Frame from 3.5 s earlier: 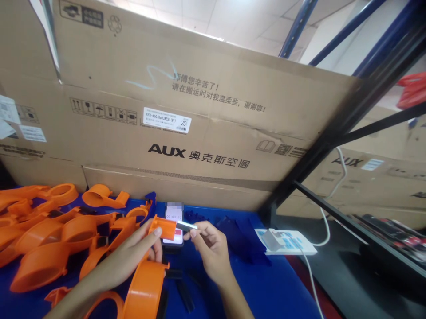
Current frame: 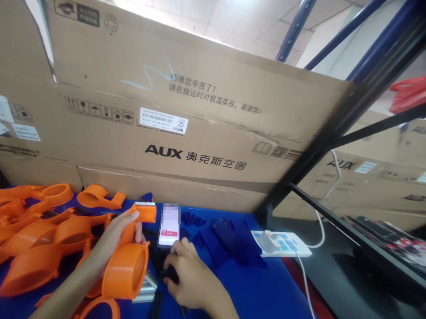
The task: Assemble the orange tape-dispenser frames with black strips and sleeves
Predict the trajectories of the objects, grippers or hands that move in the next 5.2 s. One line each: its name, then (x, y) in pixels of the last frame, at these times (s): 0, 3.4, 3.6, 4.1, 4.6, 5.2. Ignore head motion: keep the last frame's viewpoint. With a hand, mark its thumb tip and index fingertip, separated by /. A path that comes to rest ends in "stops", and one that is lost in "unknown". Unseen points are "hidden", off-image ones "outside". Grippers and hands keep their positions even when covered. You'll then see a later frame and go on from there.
orange tape-dispenser frame: (127, 253) (136, 263) (134, 263) (134, 264) (137, 269) (140, 275)
silver metal blade strip: (145, 205) (152, 212) (151, 212) (151, 212) (154, 217) (159, 222)
black plastic sleeve: (168, 274) (151, 219) (150, 219) (151, 219) (154, 224) (158, 230)
small blue side cap: hidden hidden hidden hidden (200, 237) (181, 236)
left hand: (140, 211)/(138, 233) (148, 216)/(146, 220) (148, 215)/(146, 219) (148, 216)/(145, 223) unknown
right hand: (169, 278)/(166, 270) (200, 226)/(197, 228) (189, 241)/(189, 236) (186, 257)/(190, 248) (186, 232)/(191, 230) (178, 238)/(180, 233)

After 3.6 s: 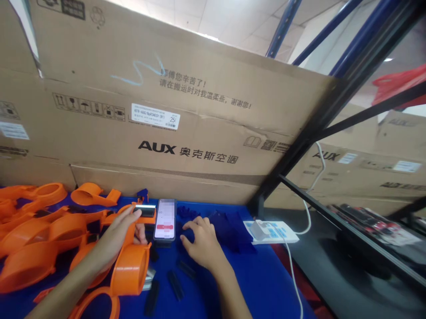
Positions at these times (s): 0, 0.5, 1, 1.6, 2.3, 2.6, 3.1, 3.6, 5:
orange tape-dispenser frame: (130, 254) (131, 255) (133, 259) (136, 265) (139, 267) (140, 270) (140, 272) (141, 271) (137, 276)
silver metal blade strip: (146, 206) (146, 206) (150, 210) (154, 215) (150, 218) (152, 220) (153, 222) (152, 222) (155, 226)
black plastic sleeve: (146, 213) (146, 213) (149, 217) (153, 222) (149, 224) (150, 226) (151, 228) (151, 228) (153, 232)
small blue side cap: hidden hidden (195, 228) (175, 228) (166, 234) (167, 234) (164, 237) stops
right hand: (185, 233)/(185, 229) (182, 248)/(186, 240) (181, 224)/(186, 222) (173, 229)/(175, 225) (168, 237)/(165, 240) (171, 240)/(173, 247) (167, 242)/(169, 242) (164, 240)/(168, 245) (168, 251)/(169, 251)

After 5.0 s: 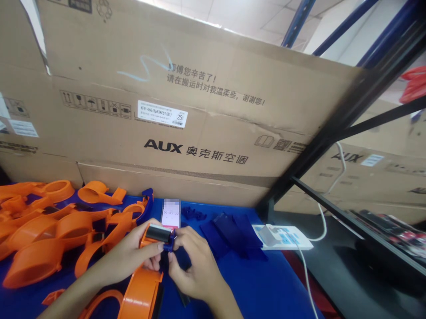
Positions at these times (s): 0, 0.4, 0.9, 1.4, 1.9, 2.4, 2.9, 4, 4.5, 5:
orange tape-dispenser frame: (142, 280) (142, 280) (138, 283) (134, 292) (143, 287) (142, 285) (137, 263) (141, 259) (146, 251) (127, 261)
silver metal blade strip: (160, 228) (160, 227) (159, 230) (163, 246) hidden hidden hidden hidden hidden hidden
black plastic sleeve: (158, 234) (158, 234) (155, 237) (156, 253) (171, 240) (167, 238) hidden (151, 209) hidden hidden
small blue side cap: (170, 242) (169, 242) (168, 247) (170, 265) (172, 259) (174, 252) (148, 213) hidden hidden (131, 207)
translucent blue plastic cover: (214, 237) (214, 237) (214, 237) (214, 237) (214, 237) (214, 237) hidden (213, 230) (207, 243) (165, 269)
left hand: (164, 242)/(165, 235) (164, 244)/(168, 233) (162, 254)/(167, 233) (160, 281)/(166, 215) (166, 261)/(178, 225) (167, 253)/(174, 223) (147, 215)/(163, 225) (144, 210)/(146, 220) (143, 209)/(142, 204) (130, 209)/(139, 198)
right hand: (174, 256)/(175, 256) (174, 254)/(174, 255) (165, 267)/(170, 259) (164, 268)/(158, 233) (172, 250)/(172, 242) (170, 243)/(170, 240) (199, 218)/(199, 213) (223, 209)/(216, 209) (203, 214)/(192, 216) (170, 247)/(161, 230)

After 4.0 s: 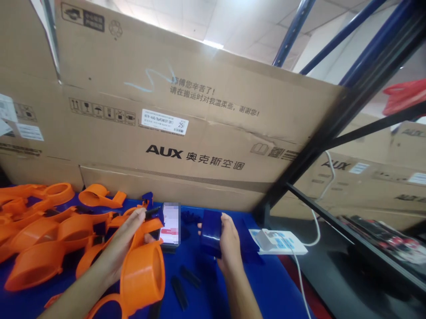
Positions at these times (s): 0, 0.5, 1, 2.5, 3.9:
orange tape-dispenser frame: (142, 261) (147, 254) (130, 262) (170, 276) (170, 259)
small blue side cap: hidden hidden (133, 210) (158, 256) (160, 234)
translucent blue plastic cover: (212, 233) (206, 246) (167, 270) (188, 254) (186, 243)
left hand: (146, 213)/(147, 223) (144, 212)/(144, 207) (133, 212)/(141, 201) (159, 255)/(167, 232) (159, 237)/(157, 211)
right hand: (221, 213)/(214, 213) (203, 217)/(191, 219) (171, 249)/(162, 232) (197, 229)/(186, 221) (179, 247)/(181, 224)

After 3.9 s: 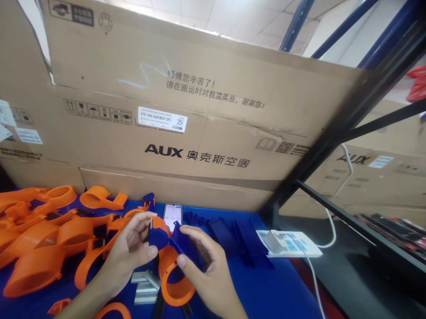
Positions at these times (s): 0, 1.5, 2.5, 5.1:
orange tape-dispenser frame: (170, 266) (157, 242) (179, 265) (122, 305)
black plastic sleeve: hidden hidden (165, 219) (123, 250)
small blue side cap: (158, 238) hidden (177, 226) hidden
translucent blue plastic cover: (186, 249) (162, 264) (191, 236) (145, 257)
orange tape-dispenser frame: (106, 309) (106, 309) (106, 309) outside
left hand: (158, 242)/(156, 214) (155, 244)/(144, 234) (167, 262)/(173, 223) outside
right hand: (179, 253)/(181, 228) (161, 283)/(163, 254) (196, 235)/(183, 228) (143, 257)/(145, 247)

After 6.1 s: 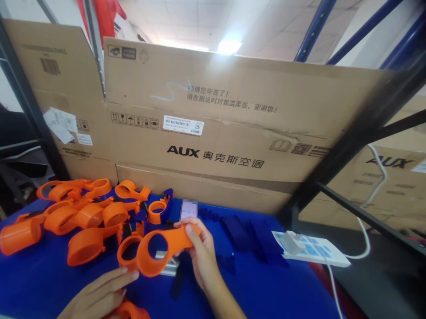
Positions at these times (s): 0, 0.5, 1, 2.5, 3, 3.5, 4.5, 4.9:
orange tape-dispenser frame: (164, 246) (220, 219) (218, 220) (183, 234) (173, 225) (177, 229) (187, 259) (182, 258)
orange tape-dispenser frame: (126, 312) (131, 282) (132, 275) (125, 262) stops
left hand: (114, 307)/(125, 305) (114, 268)/(130, 270) (112, 265)/(135, 259) (180, 220)/(182, 212) (173, 210)/(174, 206) (178, 213)/(179, 208) (188, 222)/(189, 221) (186, 222)/(189, 224)
right hand: (187, 224)/(184, 221) (245, 210)/(237, 209) (244, 211)/(236, 210) (201, 229)/(200, 230) (174, 261)/(173, 254) (184, 240)/(184, 238) (215, 215)/(212, 219) (212, 217)/(210, 223)

